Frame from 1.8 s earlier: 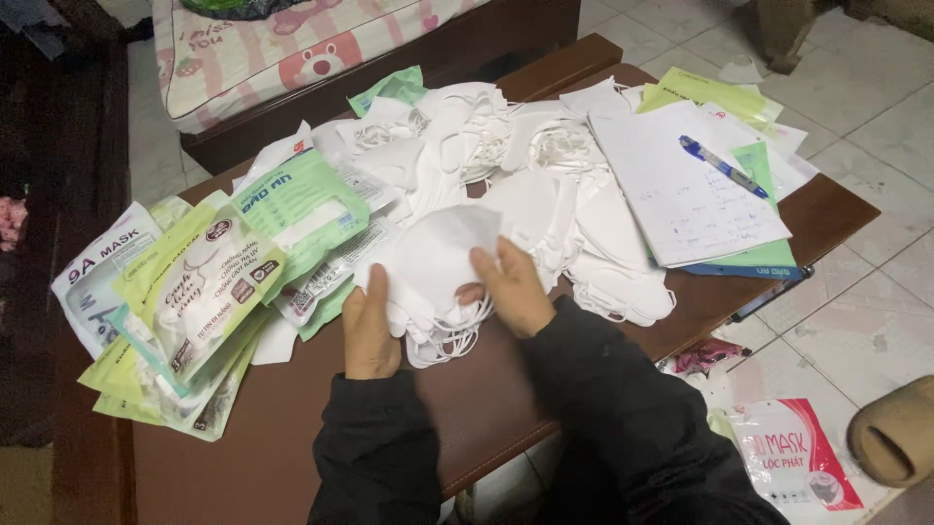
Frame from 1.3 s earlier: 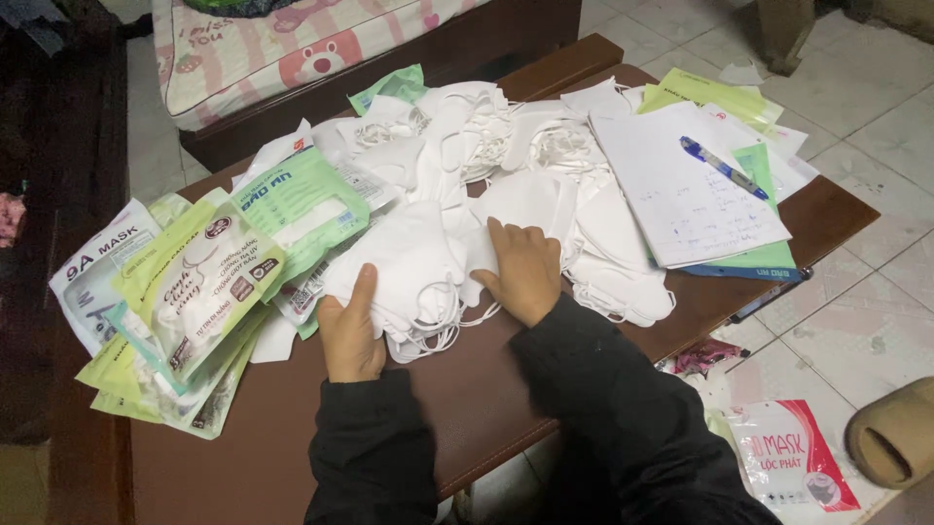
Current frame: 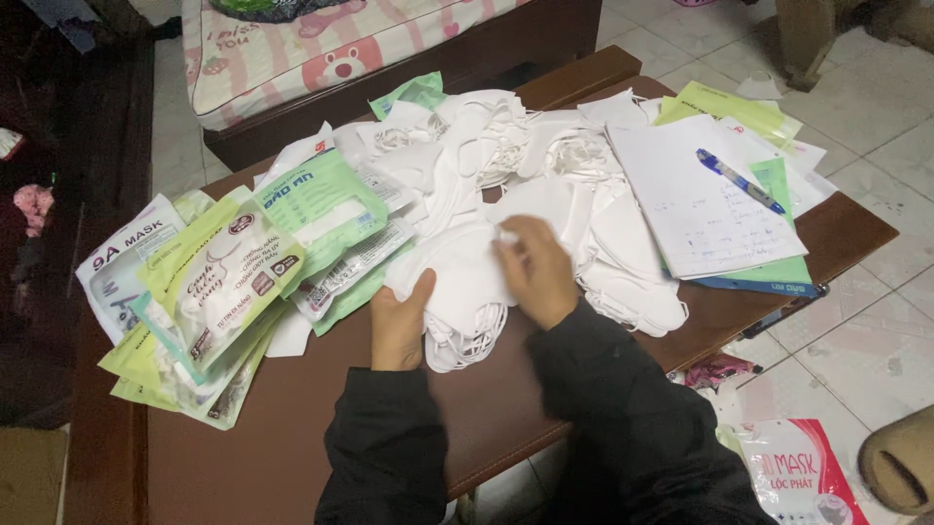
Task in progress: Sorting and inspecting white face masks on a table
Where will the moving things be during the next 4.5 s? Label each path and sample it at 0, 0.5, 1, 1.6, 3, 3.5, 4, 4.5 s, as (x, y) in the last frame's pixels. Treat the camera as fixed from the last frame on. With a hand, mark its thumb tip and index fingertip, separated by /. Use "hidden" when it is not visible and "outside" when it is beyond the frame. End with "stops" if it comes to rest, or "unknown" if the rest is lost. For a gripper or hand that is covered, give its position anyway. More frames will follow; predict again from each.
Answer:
stack of white face masks: (455, 289) (471, 271) (487, 279) (457, 281) (399, 277) (429, 287) (441, 291) (424, 281)
white face mask: (537, 211) (538, 215) (566, 180) (462, 260) hidden hidden hidden hidden
white face mask: hidden hidden hidden hidden (480, 264) (481, 224) (450, 265) hidden
left hand: (436, 270)/(421, 259) (448, 252)/(437, 237) (459, 271)/(448, 269) (452, 261)/(432, 248) (388, 275)/(382, 259) (402, 263)/(402, 253) (408, 257)/(407, 253) (386, 273)/(364, 243)
right hand: (496, 245)/(500, 229) (548, 237)/(571, 199) (611, 194)/(611, 181) (490, 264)/(496, 258) (496, 277)/(503, 249) (515, 197)/(517, 190) (482, 232)/(483, 234) (490, 283)/(496, 250)

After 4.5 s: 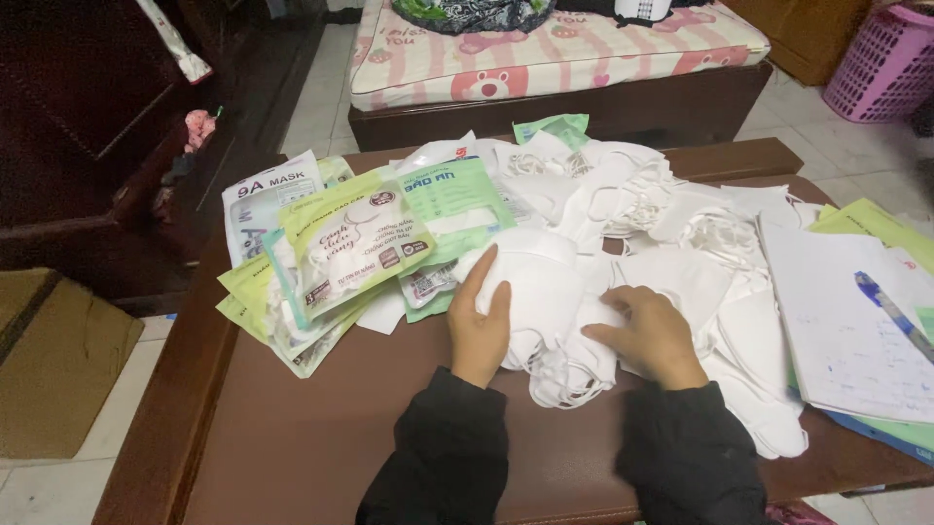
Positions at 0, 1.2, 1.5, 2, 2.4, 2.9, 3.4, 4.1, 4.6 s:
stack of white face masks: (537, 306) (547, 316) (549, 316) (554, 325) (543, 311) (535, 310) (555, 322) (551, 320) (542, 315)
white face mask: hidden hidden (613, 303) (565, 298) hidden hidden hidden hidden hidden
white face mask: hidden hidden hidden hidden (611, 293) (639, 270) (567, 308) hidden hidden
white face mask: hidden hidden hidden hidden hidden hidden hidden (620, 295) (629, 275)
left hand: (504, 286)/(493, 251) (524, 285)/(522, 280) (516, 283)/(515, 278) (529, 279)/(531, 283) (519, 280)/(517, 275) (514, 282)/(510, 277) (528, 297)/(522, 293) (514, 289)/(510, 286) (507, 285)/(504, 284)
right hand: (591, 331)/(606, 301) (597, 317)/(606, 284) (631, 282)/(631, 282) (618, 272)/(622, 265) (594, 333)/(606, 306) (702, 260)/(707, 260) (615, 269)/(611, 269) (610, 302)/(611, 293) (667, 264)/(671, 262)

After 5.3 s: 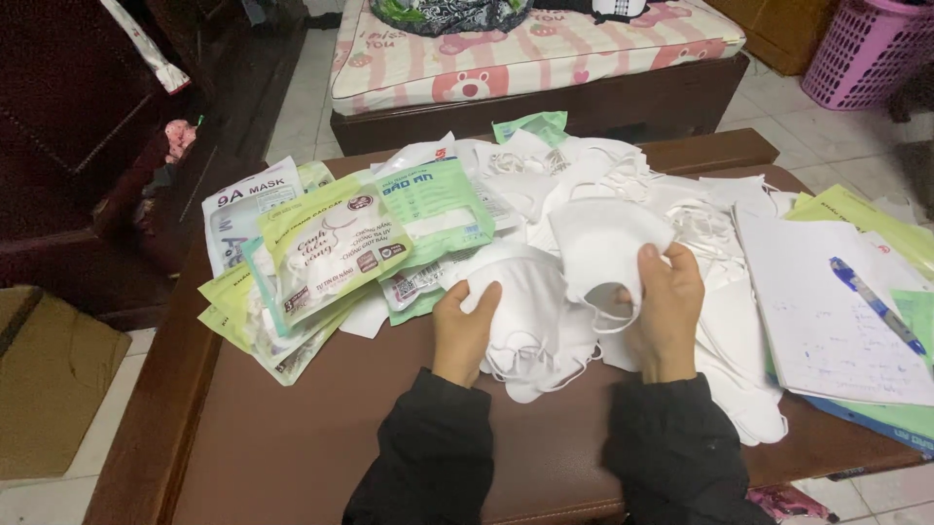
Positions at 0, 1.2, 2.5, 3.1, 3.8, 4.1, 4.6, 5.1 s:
stack of white face masks: (520, 314) (500, 298) (515, 306) (561, 295) (565, 312) (556, 301) stops
small bunch of white face masks: hidden hidden (591, 295) (658, 247) (589, 281) (564, 280) hidden hidden
left hand: (498, 287)/(492, 288) (481, 270)/(475, 268) (496, 279)/(488, 275) (555, 264)/(544, 258) (522, 267)/(526, 251) (523, 263)/(499, 235) (525, 266)/(508, 243) (527, 267)/(505, 244)
right hand: (648, 246)/(651, 244) (577, 325)/(592, 302) (567, 319)/(573, 290) (687, 244)/(698, 240) (620, 261)/(635, 237) (599, 261)/(611, 238) (621, 258)/(624, 253) (661, 260)/(662, 256)

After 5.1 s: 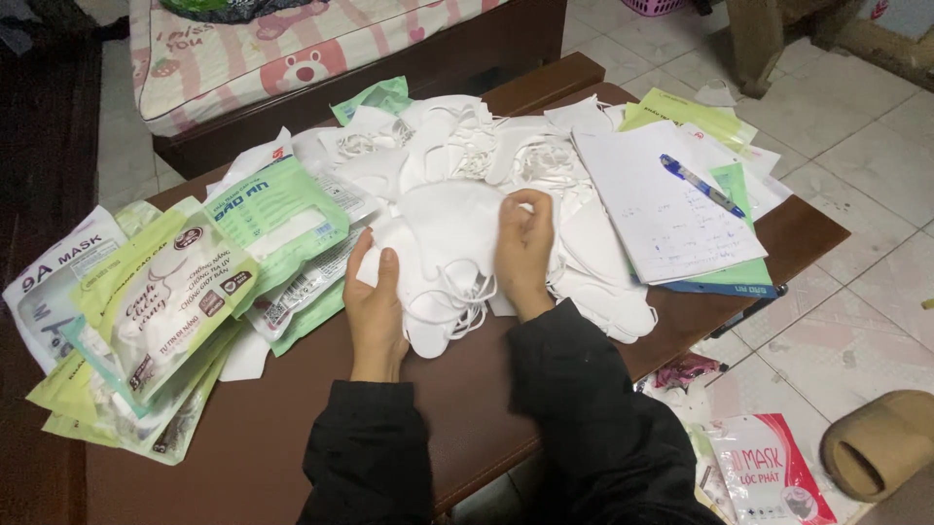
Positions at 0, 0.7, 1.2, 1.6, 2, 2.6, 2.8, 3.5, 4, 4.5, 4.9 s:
stack of white face masks: (430, 274) (428, 271) (430, 270) (428, 269) (422, 268) (408, 267) (431, 283) (399, 267) (391, 268) stops
white face mask: hidden hidden hidden hidden (513, 235) (494, 190) (421, 232) hidden hidden hidden hidden
white face mask: hidden hidden hidden hidden hidden hidden hidden (468, 242) (467, 247) (451, 238) (401, 254)
left hand: (389, 251)/(363, 233) (371, 249)/(344, 231) (415, 255)/(335, 224) (422, 265)/(419, 247) (420, 264)/(414, 246) (403, 250)/(400, 243) (427, 251)/(423, 244) (386, 260)/(316, 226) (385, 266)/(380, 242) (364, 249)/(379, 237) (369, 252)/(374, 251)
right hand: (518, 203)/(519, 198) (491, 208)/(493, 205) (442, 236)/(456, 198) (514, 194)/(535, 172) (530, 221)/(544, 184) (540, 189)/(542, 188) (469, 215)/(469, 208) (463, 270)/(466, 228) (477, 234)/(491, 205) (493, 207)/(489, 203) (477, 209)/(478, 202)

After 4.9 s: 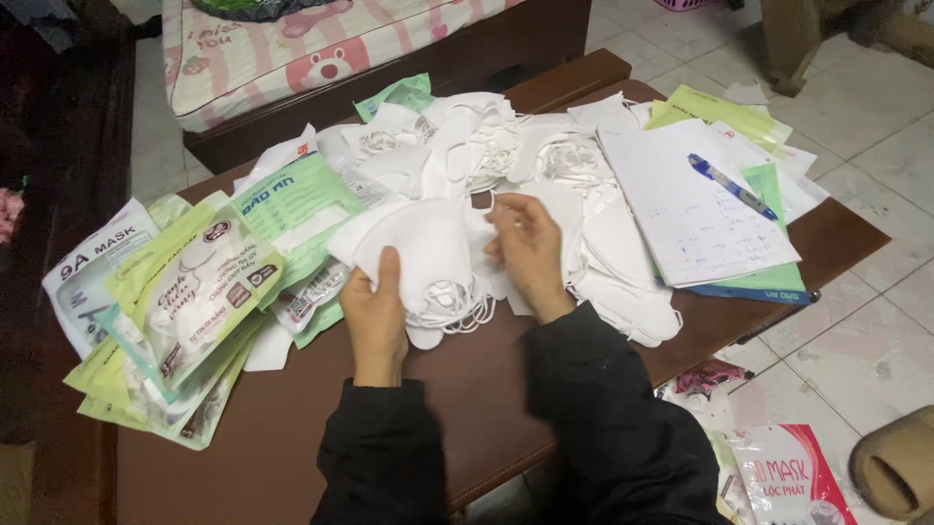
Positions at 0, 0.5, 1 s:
stack of white face masks: (412, 265) (389, 259) (394, 257)
left hand: (390, 248)/(394, 248) (367, 245)/(368, 239) (380, 250)/(373, 242)
right hand: (497, 207)/(498, 200) (471, 261)/(485, 234) (482, 253)/(485, 243)

